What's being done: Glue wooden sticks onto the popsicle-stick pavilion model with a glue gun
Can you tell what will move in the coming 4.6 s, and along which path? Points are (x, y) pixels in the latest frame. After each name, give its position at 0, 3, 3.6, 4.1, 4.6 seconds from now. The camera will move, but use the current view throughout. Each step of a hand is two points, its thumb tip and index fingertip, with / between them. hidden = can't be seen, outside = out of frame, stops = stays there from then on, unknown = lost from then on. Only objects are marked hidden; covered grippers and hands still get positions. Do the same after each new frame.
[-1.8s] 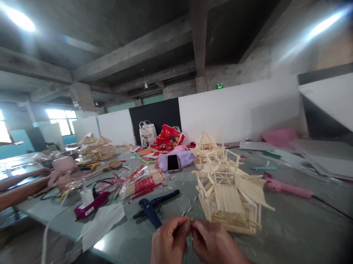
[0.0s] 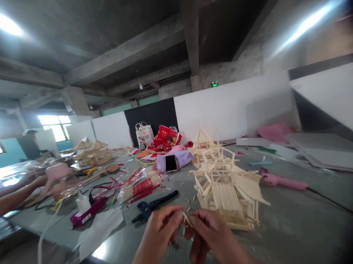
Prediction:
short wooden stick pieces: (187, 219) (156, 233) (173, 227) (186, 222) (179, 205)
left hand: (182, 211)/(186, 211) (155, 219)/(158, 229) (190, 223)/(194, 226) (193, 217)/(189, 223) (189, 210)/(186, 210)

